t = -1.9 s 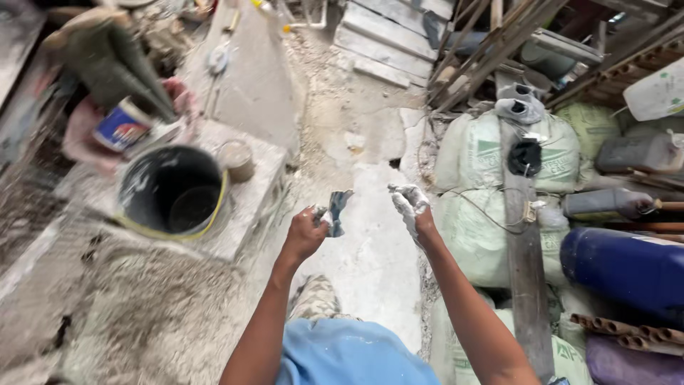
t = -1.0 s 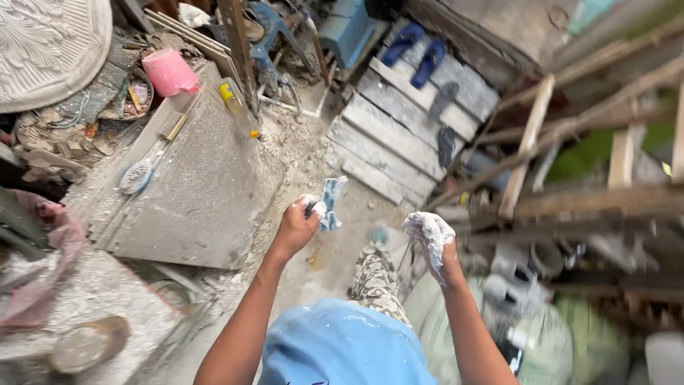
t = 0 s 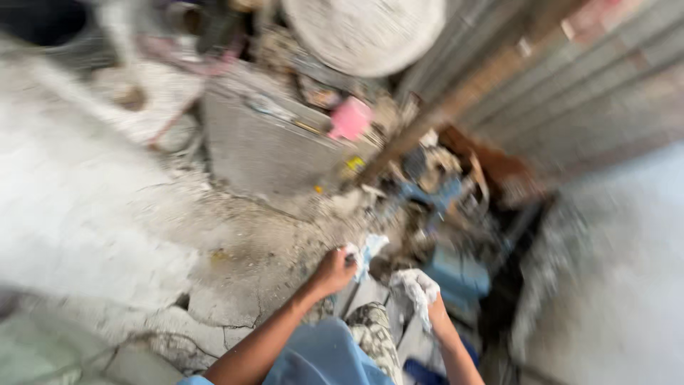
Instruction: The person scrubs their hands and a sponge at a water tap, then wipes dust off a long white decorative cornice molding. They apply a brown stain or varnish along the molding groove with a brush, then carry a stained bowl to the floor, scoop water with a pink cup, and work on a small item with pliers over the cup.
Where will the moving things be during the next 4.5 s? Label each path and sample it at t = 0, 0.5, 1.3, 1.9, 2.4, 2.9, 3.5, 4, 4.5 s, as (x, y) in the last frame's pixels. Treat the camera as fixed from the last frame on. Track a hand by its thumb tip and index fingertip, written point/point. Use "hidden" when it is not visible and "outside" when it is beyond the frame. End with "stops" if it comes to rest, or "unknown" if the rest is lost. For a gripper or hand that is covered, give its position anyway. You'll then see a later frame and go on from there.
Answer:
small flat blue scraper: (369, 255) (312, 255) (318, 261) (312, 250) (308, 235) stops
left hand: (356, 260)/(356, 258) (309, 265)/(303, 271) (315, 275)/(313, 275) (306, 244)/(308, 249) (305, 232)/(309, 237) (349, 209)/(352, 209) (347, 201)/(350, 204) (356, 209)/(359, 210) (355, 214)/(354, 210)
right hand: (408, 278)/(397, 275) (361, 227)/(350, 230) (372, 248)/(361, 244) (341, 243)/(345, 240) (330, 218)/(327, 213) (355, 202)/(348, 200) (353, 213)/(348, 211) (348, 205)/(344, 209) (346, 195)/(342, 201)

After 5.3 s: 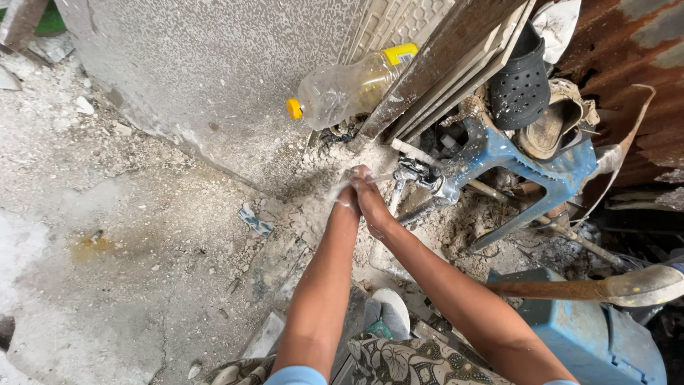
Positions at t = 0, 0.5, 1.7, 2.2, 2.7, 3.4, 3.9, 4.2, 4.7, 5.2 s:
small flat blue scraper: (255, 220) (255, 220) (255, 220) (255, 220) (255, 220) (246, 216) (254, 218) (304, 200) (348, 183) (357, 179)
left hand: (360, 158)/(360, 168) (360, 169)/(364, 158) (347, 153)/(355, 160) (352, 169)/(335, 150) (367, 163)/(358, 166) (267, 196)/(256, 193) (270, 225)/(257, 213) (316, 208)/(291, 195) (336, 173)/(345, 171) (355, 174)/(355, 172)
right hand: (351, 180)/(342, 184) (342, 164)/(340, 170) (353, 180)/(349, 186) (343, 150)/(336, 162) (317, 141)/(313, 158) (347, 188)/(337, 181) (352, 195)/(341, 192) (339, 236)/(336, 248) (354, 211)/(336, 213) (360, 178)/(344, 184)

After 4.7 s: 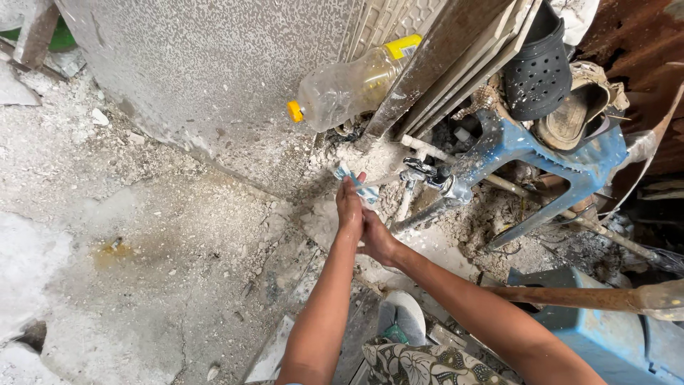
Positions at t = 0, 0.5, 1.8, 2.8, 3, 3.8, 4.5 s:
small flat blue scraper: (356, 183) (364, 179) (357, 192) (360, 197) (365, 188) (360, 194) hidden
left hand: (344, 174)/(353, 171) (363, 173)/(362, 171) (342, 166)/(356, 172) (346, 165)/(359, 171) (360, 170)/(362, 162) (345, 155)/(355, 173) (379, 181)/(367, 167)
right hand: (363, 211)/(346, 213) (368, 177)/(352, 184) (358, 185)/(361, 197) (355, 186)/(352, 193) (359, 181)/(359, 184) (355, 177)/(343, 182) (354, 163)/(346, 166)

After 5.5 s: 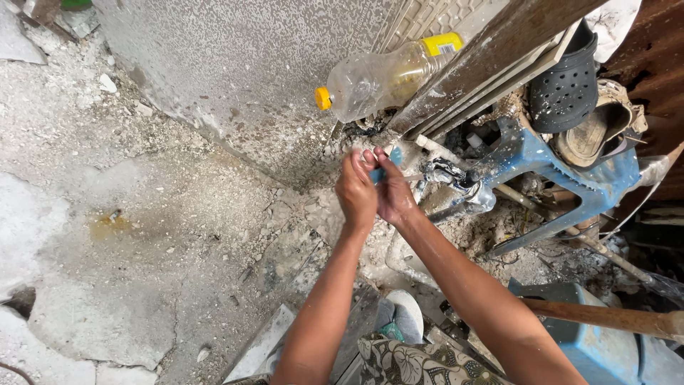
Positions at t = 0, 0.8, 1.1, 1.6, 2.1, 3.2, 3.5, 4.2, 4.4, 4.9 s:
small flat blue scraper: (384, 166) hidden hidden (267, 254) hidden hidden hidden hidden hidden hidden
left hand: (360, 159)/(361, 152) (415, 157)/(415, 142) (473, 213)/(463, 215) (302, 294)/(254, 241) unknown
right hand: (382, 154)/(374, 158) (405, 149)/(382, 161) (397, 164)/(377, 178) (311, 212)/(287, 253) unknown

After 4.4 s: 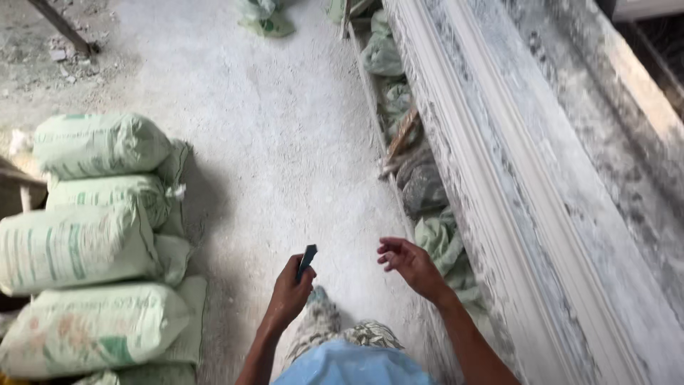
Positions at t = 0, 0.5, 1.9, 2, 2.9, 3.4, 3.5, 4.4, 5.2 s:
small flat blue scraper: (306, 261) (295, 124) outside outside outside stops
white cloth: hidden hidden outside outside outside outside outside outside (354, 2)
left hand: (312, 266)/(313, 259) (299, 126)/(303, 132) outside outside outside outside outside outside outside
right hand: (392, 256)/(384, 245) (353, 158)/(354, 149) (463, 6)/(462, 8) (467, 11)/(466, 13) outside outside outside outside outside

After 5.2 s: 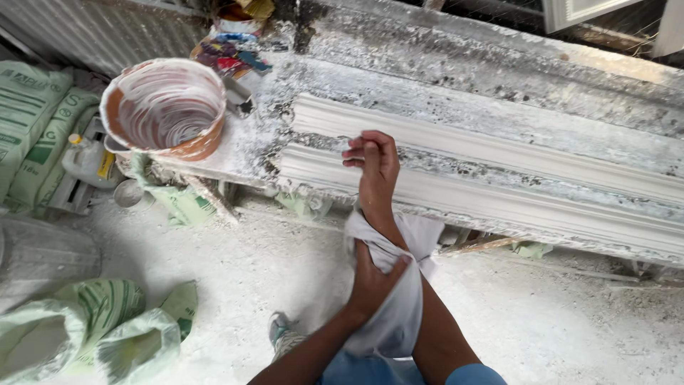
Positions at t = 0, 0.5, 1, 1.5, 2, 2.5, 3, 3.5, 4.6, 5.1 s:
white cloth: (393, 280) (325, 282) (286, 252) (333, 278) (322, 287) (324, 264) (358, 262) (305, 245) (308, 148) hidden
left hand: (404, 259)/(371, 223) (317, 244)/(321, 243) (308, 288)/(314, 265) (333, 333)/(340, 292) outside/(307, 345) (353, 197)/(365, 161) (331, 279)/(339, 248) (307, 276)/(314, 243) (354, 156)/(341, 129) unknown
right hand: (371, 143)/(365, 135) (327, 256)/(311, 254) (285, 282)/(282, 275) (280, 271)/(271, 259) (388, 300)/(388, 291) (277, 282)/(282, 244) (298, 266)/(302, 233) (272, 287)/(271, 256) (451, 131)/(455, 93) (437, 93)/(432, 83)

